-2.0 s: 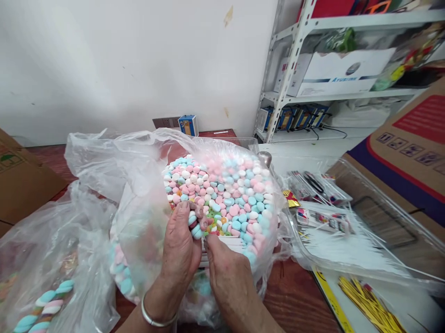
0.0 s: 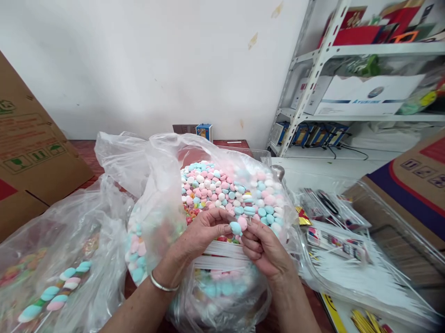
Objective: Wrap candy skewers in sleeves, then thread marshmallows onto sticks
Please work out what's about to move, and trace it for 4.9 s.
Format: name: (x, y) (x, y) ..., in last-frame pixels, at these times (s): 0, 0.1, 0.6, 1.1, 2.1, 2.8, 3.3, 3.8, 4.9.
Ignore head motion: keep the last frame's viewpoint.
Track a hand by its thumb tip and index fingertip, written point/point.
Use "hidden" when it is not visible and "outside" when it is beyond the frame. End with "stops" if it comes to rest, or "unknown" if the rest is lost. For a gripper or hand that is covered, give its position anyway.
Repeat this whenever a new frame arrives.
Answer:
blue marshmallow candy skewer: (248, 203) (245, 205) (246, 206) (240, 208) (231, 238) (225, 232) (220, 234) (219, 227) (54, 274)
blue and pink marshmallow: (238, 226) (238, 227) (234, 228) (233, 227) (220, 213) (222, 211) (217, 216) (214, 211) hidden
left hand: (235, 227)/(235, 222) (236, 227)/(236, 224) (234, 228)/(237, 223) (237, 234)/(235, 218) (225, 220)/(222, 210) (219, 210)/(218, 209) (220, 210)/(222, 212) (197, 203)/(217, 204) (87, 259)/(85, 246)
right hand: (246, 221)/(252, 229) (242, 224)/(248, 231) (237, 224)/(236, 227) (237, 228)/(233, 230) (237, 257)/(227, 269) (227, 250)/(223, 266) (225, 259)/(221, 263) (228, 254)/(223, 262) (220, 247)/(219, 254)

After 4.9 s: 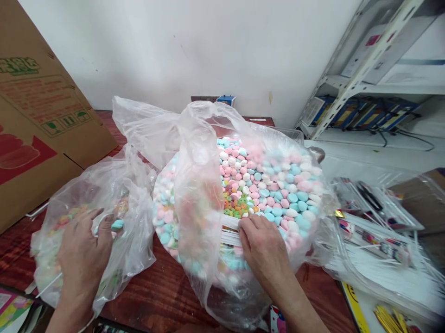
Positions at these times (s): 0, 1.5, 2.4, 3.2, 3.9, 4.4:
blue marshmallow candy skewer: (96, 228) (105, 227) stops
white stick with pink and blue marshmallows: hidden (301, 222) (292, 203) (257, 217) (256, 219) (250, 200)
left hand: (121, 219)/(119, 208) (250, 194)/(256, 200) (273, 206)/(272, 201) (253, 203)/(253, 189) (253, 222)/(260, 210) (226, 180)/(230, 183)
right hand: (243, 226)/(241, 232) (292, 219)/(283, 215) (273, 205)/(271, 207) (264, 237)/(252, 242) (257, 232)/(248, 241) (262, 208)/(255, 207)

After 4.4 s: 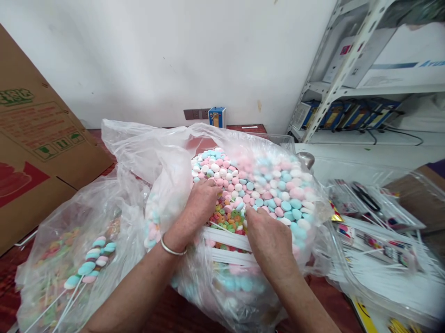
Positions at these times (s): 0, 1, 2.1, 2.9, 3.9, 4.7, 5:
white stick with pink and blue marshmallows: (243, 212) (243, 218) (246, 218) (269, 213) (269, 216) (284, 209) (282, 214)
left hand: (218, 192)/(223, 196) (222, 195)/(221, 199) (238, 210)/(243, 204) (236, 201)/(241, 208) (244, 196)/(245, 198) (271, 220)/(270, 210) (270, 230)/(260, 217)
right hand: (256, 220)/(249, 219) (252, 223)/(249, 229) (257, 236)/(246, 232) (269, 221)/(265, 230) (269, 224)/(266, 234) (271, 221)/(268, 210) (266, 226)/(267, 214)

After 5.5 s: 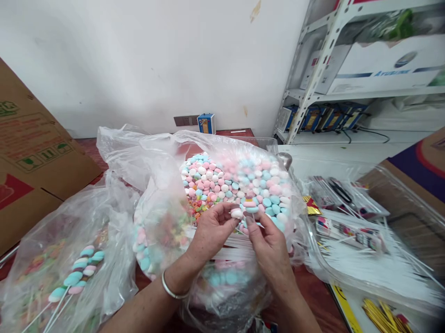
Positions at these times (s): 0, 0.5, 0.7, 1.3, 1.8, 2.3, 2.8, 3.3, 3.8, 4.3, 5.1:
white stick with pink and blue marshmallows: (250, 206) (240, 229) (240, 231) (237, 226) (231, 218) (220, 219) (228, 218) (227, 216) (226, 217) (224, 219) (229, 216)
white and pink marshmallow: (236, 214) (229, 205) (232, 207) (235, 215) hidden hidden hidden hidden hidden hidden hidden
left hand: (244, 218)/(241, 209) (233, 212)/(231, 199) (235, 214)/(235, 204) (235, 222)/(240, 212) (199, 208)/(202, 212) (208, 203)/(209, 204) (208, 197)/(213, 201) (217, 199)/(216, 200) (221, 205)/(219, 200) (219, 209)/(217, 206) (227, 210)/(229, 208)
right hand: (248, 219)/(244, 219) (242, 248)/(236, 262) (243, 246)/(232, 252) (237, 238)/(237, 255) (239, 230)/(241, 239) (228, 231)/(229, 242) (236, 234)/(236, 240) (236, 233)/(235, 240) (232, 236)/(230, 244) (230, 235)/(226, 244) (234, 228)/(229, 233)

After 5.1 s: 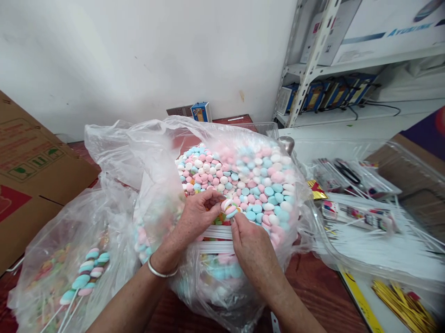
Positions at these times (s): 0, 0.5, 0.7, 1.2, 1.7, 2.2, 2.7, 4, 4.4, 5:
white stick with pink and blue marshmallows: (229, 209) (250, 211) (250, 211) (239, 215) (228, 212) (224, 223) (231, 215) (277, 192) (269, 198) (262, 200)
blue and white marshmallow: hidden hidden hidden hidden hidden hidden hidden (260, 210) (250, 217) (243, 213)
left hand: (225, 203)/(228, 200) (223, 202)/(226, 208) (222, 204)/(226, 211) (230, 199)/(233, 195) (223, 192)/(227, 192) (214, 197)/(225, 211) unknown
right hand: (235, 221)/(231, 226) (253, 221)/(251, 231) (253, 222)/(252, 233) (247, 229)/(245, 239) (242, 230)/(232, 220) (239, 245)/(232, 249) (239, 224)/(234, 235) (267, 208)/(265, 211) (256, 216)/(257, 219) (248, 215)/(247, 212)

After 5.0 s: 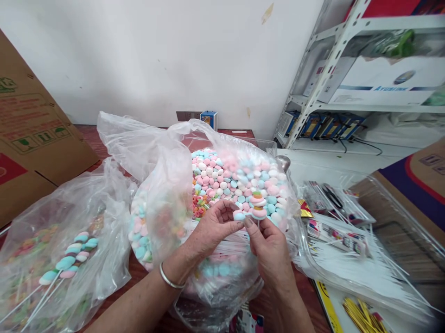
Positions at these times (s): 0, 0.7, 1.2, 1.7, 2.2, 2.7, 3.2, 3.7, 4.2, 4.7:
white stick with pink and blue marshmallows: (258, 206) (234, 223) (235, 223) (234, 220) (221, 214) (229, 244) (212, 306) (188, 300) (190, 263) (194, 329)
blue and white marshmallow: (239, 216) (222, 199) (226, 202) (227, 206) hidden hidden hidden hidden hidden hidden
clear printed candy sleeve: hidden hidden hidden hidden outside outside (283, 324) (220, 329) (213, 295) hidden
left hand: (246, 223)/(238, 211) (229, 204)/(224, 196) (229, 208)/(227, 198) (227, 211)/(231, 202) (221, 198)/(224, 192) (238, 218)/(235, 223) (235, 304)/(239, 309) (196, 300)/(210, 283) (198, 267)/(206, 248) (205, 327)/(223, 308)
right hand: (244, 218)/(242, 215) (239, 240)/(234, 252) (240, 240)/(228, 250) (235, 232)/(226, 240) (224, 238)/(217, 242) (252, 291)/(251, 291) (278, 329)/(269, 321) (223, 312)/(218, 294) (213, 284)/(214, 268) (213, 307)/(210, 288)

